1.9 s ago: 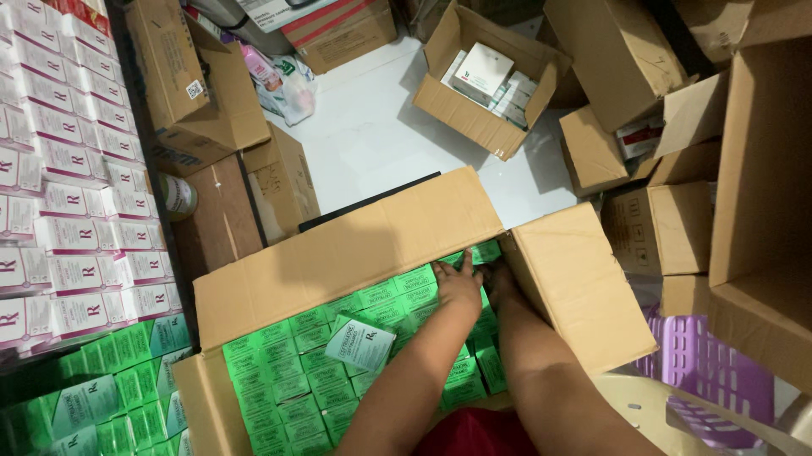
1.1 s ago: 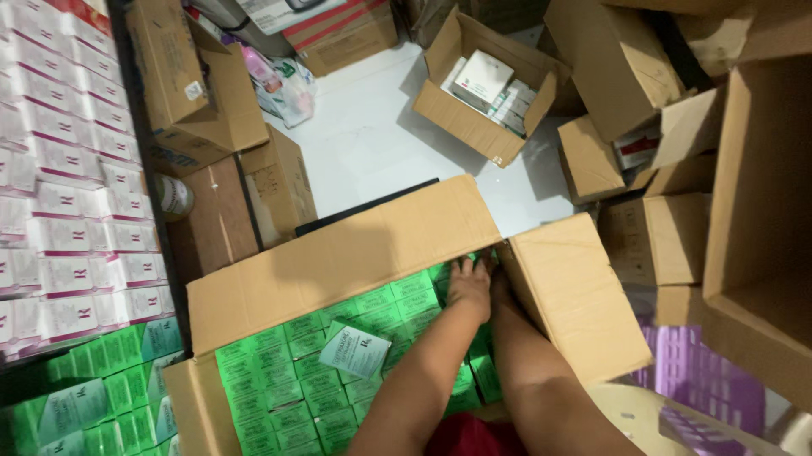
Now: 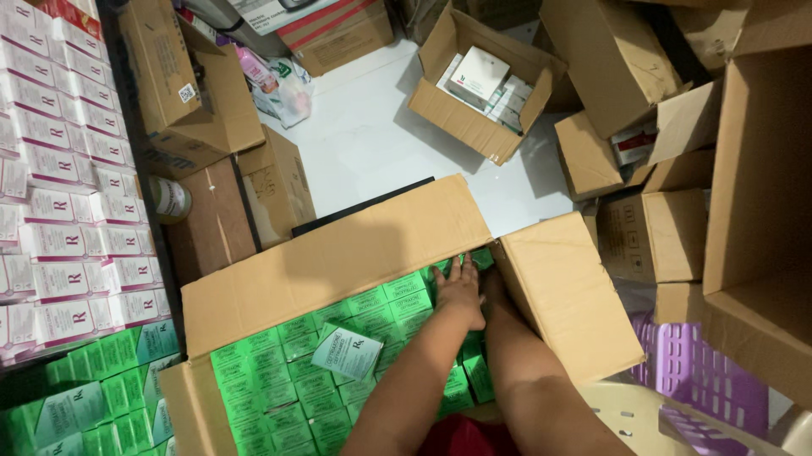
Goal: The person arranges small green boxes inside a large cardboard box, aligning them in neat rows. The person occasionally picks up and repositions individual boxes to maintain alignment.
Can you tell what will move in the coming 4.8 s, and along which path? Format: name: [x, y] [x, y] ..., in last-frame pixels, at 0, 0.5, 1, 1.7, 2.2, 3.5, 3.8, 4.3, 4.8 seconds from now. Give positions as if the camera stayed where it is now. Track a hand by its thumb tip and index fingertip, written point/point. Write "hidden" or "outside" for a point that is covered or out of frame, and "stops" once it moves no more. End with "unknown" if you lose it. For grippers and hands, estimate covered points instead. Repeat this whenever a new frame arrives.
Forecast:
left hand: [478, 305]/[471, 266] [483, 305]/[472, 262] [476, 311]/[473, 263] [482, 319]/[476, 265] [468, 320]/[472, 266] [469, 316]/[472, 265] [470, 300]/[470, 266] [446, 329]/[458, 317] [423, 351]/[426, 332]
right hand: [478, 251]/[481, 239] [468, 257]/[474, 245] [479, 257]/[463, 252] [513, 303]/[474, 265] [483, 253]/[474, 254] [491, 252]/[484, 256] [482, 277]/[492, 254] [475, 271]/[473, 246] [477, 273]/[466, 249]

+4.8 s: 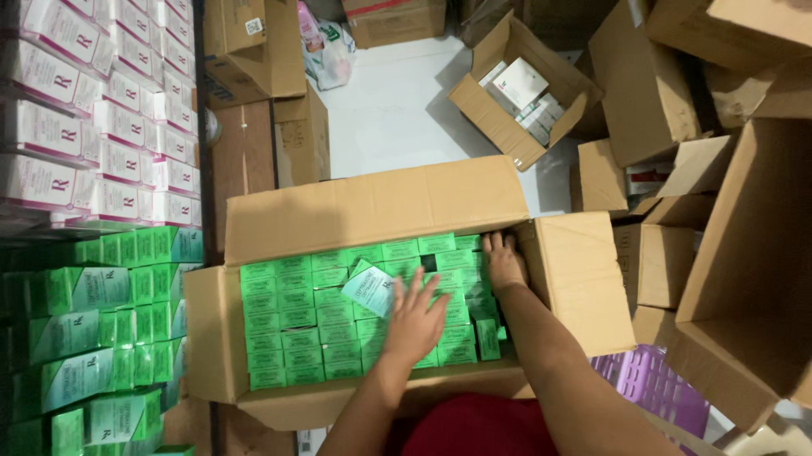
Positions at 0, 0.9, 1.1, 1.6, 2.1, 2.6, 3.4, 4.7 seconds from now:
small green medicine box: [490, 241] [499, 250] [499, 257] [495, 263] [491, 255] [490, 255] [489, 258] [489, 251]
left hand: [442, 309]/[448, 293] [477, 293]/[468, 268] [475, 291]/[467, 265] [472, 290]/[464, 266] [474, 289]/[465, 266] [475, 286]/[466, 263] [472, 296]/[477, 269] [428, 297]/[430, 287]
right hand: [494, 258]/[489, 233] [501, 260]/[505, 246] [504, 266]/[507, 263] [493, 271]/[510, 260] [489, 254]/[493, 251] [490, 255]/[488, 257] [504, 249]/[493, 261] [476, 259]/[510, 255]

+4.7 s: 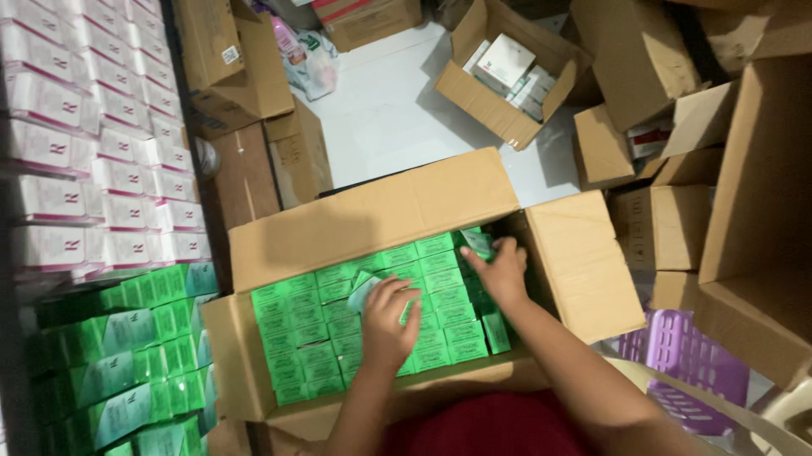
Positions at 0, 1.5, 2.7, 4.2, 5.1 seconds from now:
green medicine box with teal face: [370, 294] [450, 314] [447, 289] stops
small green medicine box: [477, 244] [460, 260] [439, 272] stops
small green medicine box: hidden outside outside [208, 422] outside
small green medicine box: hidden outside outside outside [185, 419]
left hand: [417, 304]/[418, 294] [430, 330]/[449, 294] [480, 324]/[479, 279] [203, 415]/[212, 397] [229, 393]/[208, 411]
right hand: [464, 255]/[498, 244] [473, 261]/[492, 239] [499, 259]/[492, 266] [333, 436]/[316, 424] [312, 414]/[299, 389]

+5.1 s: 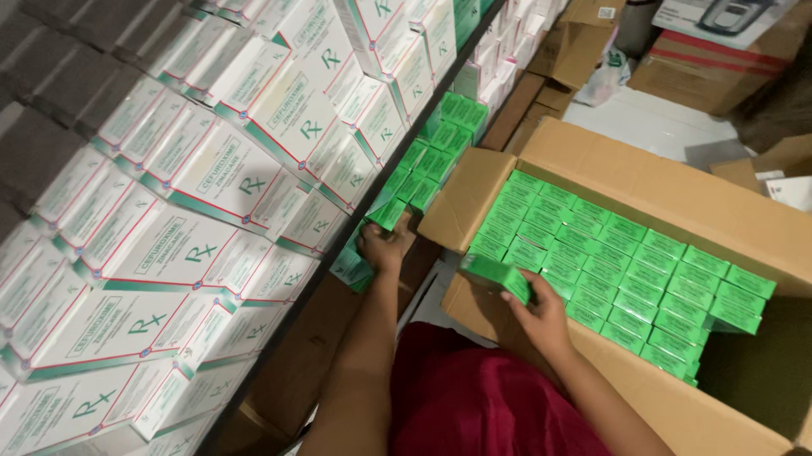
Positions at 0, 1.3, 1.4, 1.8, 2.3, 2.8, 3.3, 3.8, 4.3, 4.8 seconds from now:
small green medicine box: [496, 276] [729, 338] [722, 362] [670, 338] [704, 339] stops
small green medicine box: [386, 214] [506, 276] [526, 285] [615, 329] [716, 374] [687, 354] [713, 351] [693, 358] stops
small green medicine box: [350, 267] [350, 267] [350, 267] [350, 267] [350, 267] [350, 267] [350, 256] [346, 278] [483, 295] [558, 322]
left hand: [401, 232]/[380, 227] [485, 294]/[475, 269] [504, 303]/[496, 276] [581, 344]/[579, 314] [684, 381]/[693, 355] [469, 284]/[460, 272] [375, 259]/[329, 250] [359, 279]/[353, 279] [411, 264]/[405, 248] [329, 212]/[346, 213]
right hand: [505, 295]/[514, 272] [707, 357]/[739, 346] [705, 374]/[732, 358] [654, 348]/[693, 342] [715, 400]/[723, 369] [699, 377]/[703, 349] [694, 359]/[735, 354] [608, 322]/[629, 310] [498, 316]/[491, 284] [564, 344]/[573, 316]

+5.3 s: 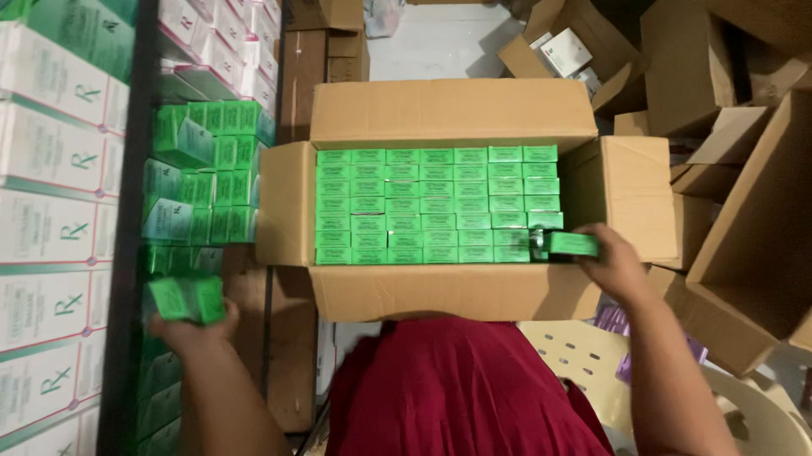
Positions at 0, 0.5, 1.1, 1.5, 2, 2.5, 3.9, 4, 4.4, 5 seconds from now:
small green medicine box: [570, 244] [534, 239] [536, 243] stops
small green medicine box: [170, 299] [368, 256] [525, 261] [572, 258] [545, 263] [534, 264] hidden hidden hidden [543, 260]
small green medicine box: [207, 299] [398, 301] [498, 293] [471, 264] [449, 266] [466, 270] [594, 221] [589, 228] [580, 240] hidden
left hand: [160, 312]/[183, 289] [366, 284]/[389, 278] [507, 250]/[503, 255] [474, 246]/[473, 231] [447, 250]/[445, 233] [464, 262]/[458, 238] [548, 276]/[559, 259] [545, 278]/[556, 262] [544, 282]/[548, 266] [541, 281]/[545, 266]
right hand: [581, 260]/[583, 235] [541, 251]/[555, 220] [543, 265]/[524, 234] [574, 270]/[569, 247] [540, 273]/[548, 252] [529, 271]/[550, 238] [624, 242]/[593, 223] [621, 250]/[584, 235] [576, 274]/[575, 262] [554, 282]/[536, 262]

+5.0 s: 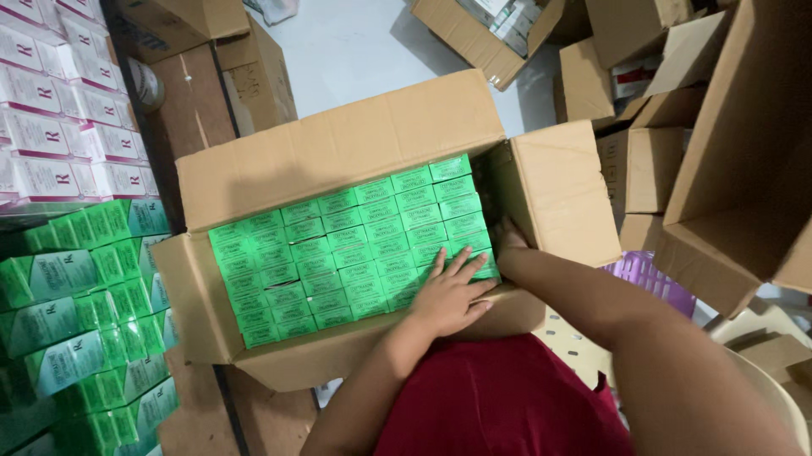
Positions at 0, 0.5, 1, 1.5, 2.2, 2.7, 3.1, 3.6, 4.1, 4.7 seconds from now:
small green medicine box: hidden hidden hidden hidden hidden hidden hidden [104, 395] [104, 362] [410, 306]
left hand: [488, 305]/[493, 282] [489, 306]/[492, 281] [489, 306]/[495, 281] [486, 311]/[488, 288] [490, 306]/[493, 280] [487, 304]/[490, 280] [481, 309]/[482, 283] [183, 358]/[160, 366] [108, 346]/[88, 362] [405, 331]/[382, 320]
right hand: [516, 273]/[497, 251] [510, 257]/[493, 236] [504, 202]/[498, 169] [490, 186]/[470, 200] [485, 179]/[466, 188] [479, 174]/[460, 183] [482, 169]/[465, 179] [386, 299]/[374, 282] [378, 338]/[365, 325] [435, 308]/[437, 283]

